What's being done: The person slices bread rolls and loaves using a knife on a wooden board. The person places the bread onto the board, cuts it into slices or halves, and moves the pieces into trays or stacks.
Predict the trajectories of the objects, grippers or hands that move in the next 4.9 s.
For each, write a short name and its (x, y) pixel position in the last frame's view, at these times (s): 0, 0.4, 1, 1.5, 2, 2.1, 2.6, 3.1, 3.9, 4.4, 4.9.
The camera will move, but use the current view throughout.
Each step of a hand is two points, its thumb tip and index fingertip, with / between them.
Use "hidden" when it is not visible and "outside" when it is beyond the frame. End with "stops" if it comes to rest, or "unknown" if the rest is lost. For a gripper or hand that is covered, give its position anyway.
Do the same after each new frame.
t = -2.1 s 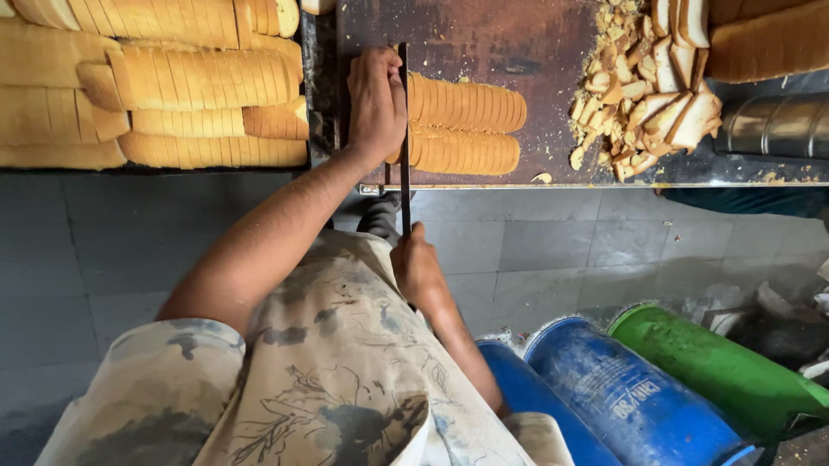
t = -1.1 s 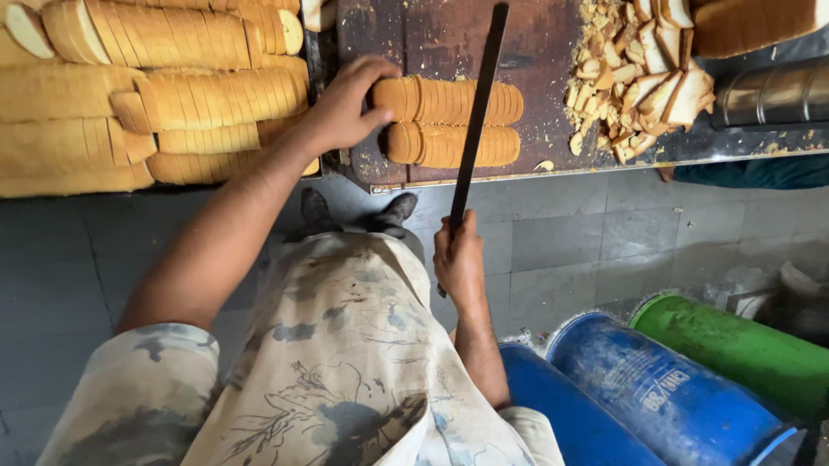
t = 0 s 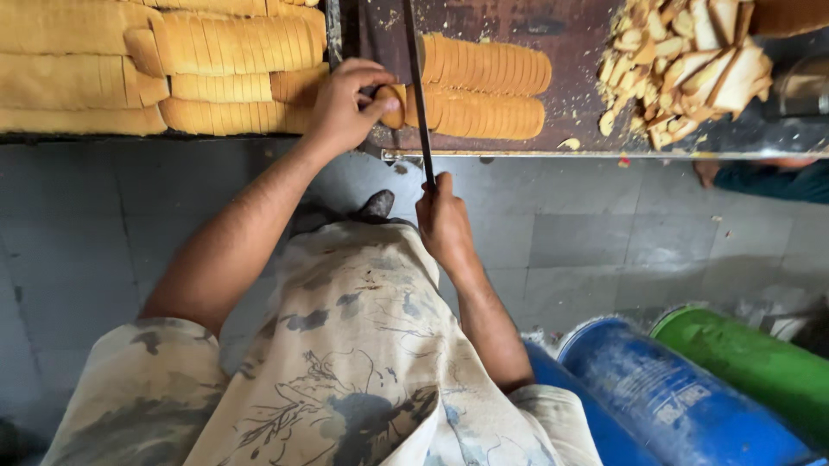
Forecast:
long knife: (420, 104) (409, 110) (409, 116) (410, 118) (407, 142) (407, 158) (402, 154) (409, 119) (398, 159) (417, 107) (663, 47)
small bread roll end piece: (395, 106) (398, 112) (399, 117) (402, 116) (404, 119) (405, 119) (406, 119) (408, 123) (406, 121) (402, 112) (363, 97)
left hand: (395, 103)/(394, 79) (401, 113)/(394, 93) (402, 117)/(391, 108) (403, 114)/(389, 104) (400, 113)/(393, 102) (399, 113)/(392, 103) (399, 112)/(389, 104) (398, 115)/(392, 105) (392, 114)/(383, 111) (399, 107)/(400, 101) (615, 63)/(628, 19)
right hand: (422, 195)/(433, 187) (406, 202)/(415, 193) (396, 196)/(410, 188) (402, 197)/(414, 187) (398, 225)/(410, 216) (397, 243)/(410, 232) (393, 237)/(404, 225) (397, 196)/(409, 188) (391, 242)/(401, 235) (393, 187)/(406, 176) (594, 139)/(607, 134)

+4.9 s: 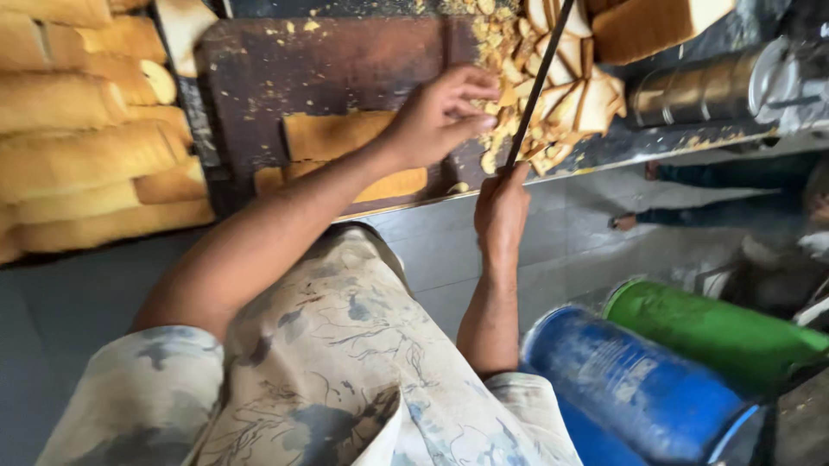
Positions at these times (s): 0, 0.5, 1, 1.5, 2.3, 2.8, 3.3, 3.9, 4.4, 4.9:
long knife: (535, 93) (470, 79) (463, 76) (465, 61) (465, 61) (465, 61) (465, 61) (465, 61) (465, 61) (517, 85)
sliced bread roll: (347, 135) (347, 135) (347, 135) (309, 103) (264, 100) (12, 98) outside (32, 108) stops
sliced bread roll: (369, 183) (369, 183) (369, 183) (369, 183) (369, 183) (369, 183) (369, 183) (369, 183) (369, 183) (391, 161)
small bread roll end piece: (268, 181) (259, 169) (236, 141) hidden hidden hidden hidden hidden hidden hidden
left hand: (490, 120)/(492, 83) (287, 178)/(245, 143) (244, 146)/(225, 120) (270, 124)/(244, 91) (248, 121)/(246, 67) outside outside outside (102, 145)/(30, 107) (361, 163)/(357, 136)
right hand: (496, 178)/(506, 172) (465, 136)/(489, 124) (464, 118)/(489, 109) (390, 117)/(405, 95) (333, 127)/(320, 69) (115, 139)/(75, 63) (12, 105)/outside (85, 96)/(79, 40) (429, 149)/(442, 137) (518, 149)/(531, 140)

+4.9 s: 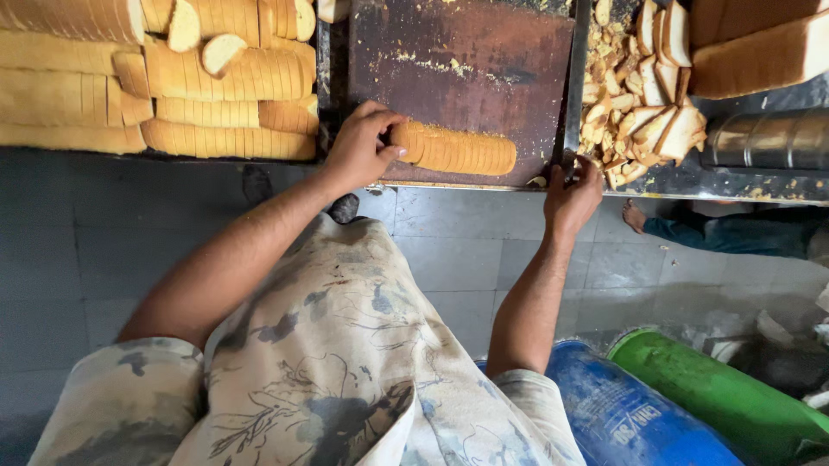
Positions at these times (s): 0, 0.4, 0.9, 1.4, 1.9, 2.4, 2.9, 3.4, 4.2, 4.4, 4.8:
long knife: (573, 104) (546, 137) (414, 154) (406, 146) (406, 137) (547, 98) (538, 74) stops
sliced bread roll: (452, 149) (462, 158) (467, 157) (470, 158) (470, 161) (454, 148) (429, 130) (211, 9) outside outside outside
left hand: (403, 149)/(405, 120) (407, 151)/(407, 131) (404, 152)/(404, 132) (406, 149)/(400, 142) (406, 153)/(401, 145) (414, 171)/(402, 106) (406, 135)/(413, 100) (203, 50)/outside outside outside outside
right hand: (561, 169)/(577, 162) (501, 205)/(492, 204) (414, 232)/(421, 232) (405, 220)/(415, 216) (403, 215)/(412, 210) (543, 152)/(563, 150) (458, 158)/(461, 103) (269, 58)/outside outside outside (120, 4)/outside

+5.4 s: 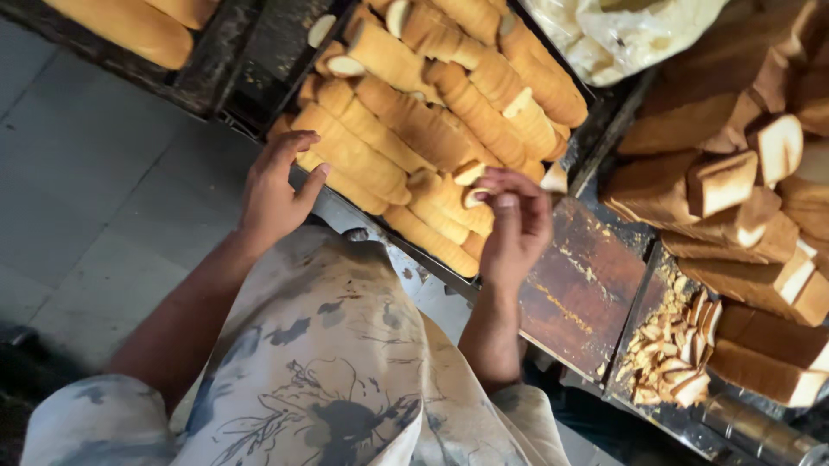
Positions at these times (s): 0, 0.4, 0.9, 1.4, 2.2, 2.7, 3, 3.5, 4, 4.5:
long golden bread roll: hidden hidden outside outside (304, 117) (436, 314) (480, 375) (523, 362) (552, 329) (517, 309)
long golden bread roll: outside outside outside (228, 30) (331, 192) (426, 323) (455, 351) (494, 359) (503, 302) (471, 275)
left hand: (325, 168)/(313, 137) (135, 36)/outside outside outside (297, 156)/(321, 111) (442, 320)/(451, 303) (481, 381)/(494, 362) (533, 362)/(539, 345) (555, 344)/(557, 329) (520, 319)/(519, 299)
right hand: (506, 193)/(505, 179) (225, 105)/(230, 84) outside outside (307, 206)/(344, 185) (433, 359)/(459, 349) (476, 404)/(495, 388) (535, 415)/(545, 398) (568, 381)/(580, 365) (613, 377)/(627, 374)

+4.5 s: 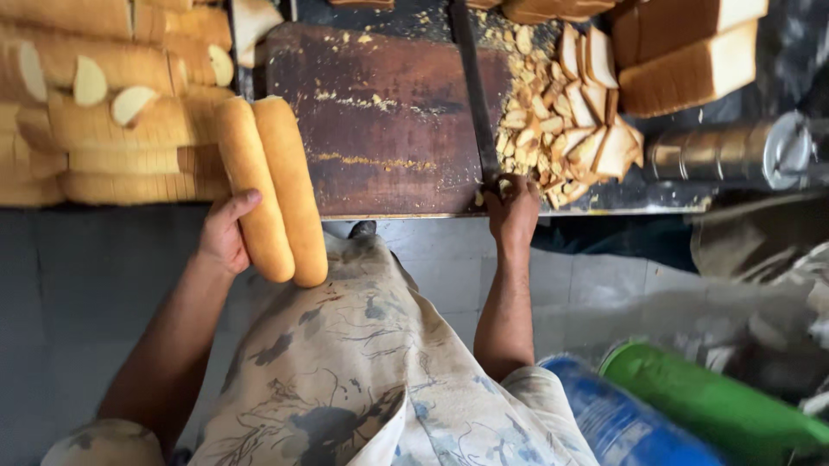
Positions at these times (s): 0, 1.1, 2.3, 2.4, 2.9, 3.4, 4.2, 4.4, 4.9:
long knife: (477, 104) (482, 164) (463, 161) (454, 156) (418, 162) (417, 155) (412, 171) (408, 173) (406, 192)
long golden bread roll: (255, 189) (247, 192) (337, 116) (339, 121) (339, 133) stops
long golden bread roll: (293, 190) (285, 201) (353, 156) (350, 160) (340, 176) (338, 177) (331, 181) stops
left hand: (252, 198)/(265, 175) (241, 194)/(264, 186) (375, 174)/(367, 96) (370, 189)/(373, 104) (320, 200)/(288, 108) (319, 200)/(283, 115) (405, 152)/(397, 128) stops
right hand: (491, 193)/(505, 178) (455, 238)/(466, 215) (459, 250)/(470, 233) (448, 246)/(456, 232) (401, 247)/(400, 234) (404, 238)/(409, 223) (406, 231)/(411, 231) (401, 234)/(408, 237) (400, 262)/(409, 260)

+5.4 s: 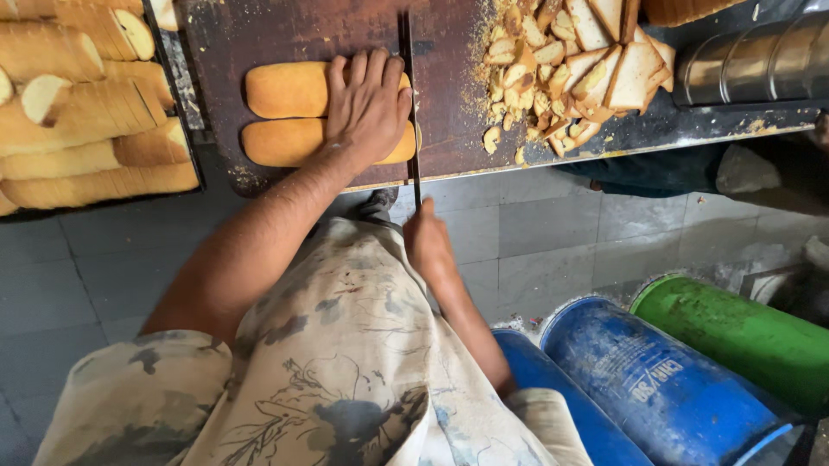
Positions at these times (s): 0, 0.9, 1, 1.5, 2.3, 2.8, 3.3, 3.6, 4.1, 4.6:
long knife: (413, 136) (413, 117) (414, 128) (411, 125) (415, 126) (410, 134) (404, 129) (408, 171) (408, 124) (402, 105)
left hand: (409, 92)/(398, 64) (401, 85)/(395, 66) (401, 85)/(395, 66) (404, 84)/(396, 60) (399, 83)/(392, 61) (395, 84)/(389, 60) (399, 84)/(392, 60) (396, 81)/(391, 59) stops
right hand: (412, 220)/(423, 214) (413, 200)/(424, 199) (413, 212)/(423, 211) (410, 216)/(422, 205) (415, 200)/(427, 198) (407, 225)/(419, 217) (402, 209)/(411, 203) (409, 246)/(418, 236) (405, 197)/(418, 194) (400, 194)/(413, 184)

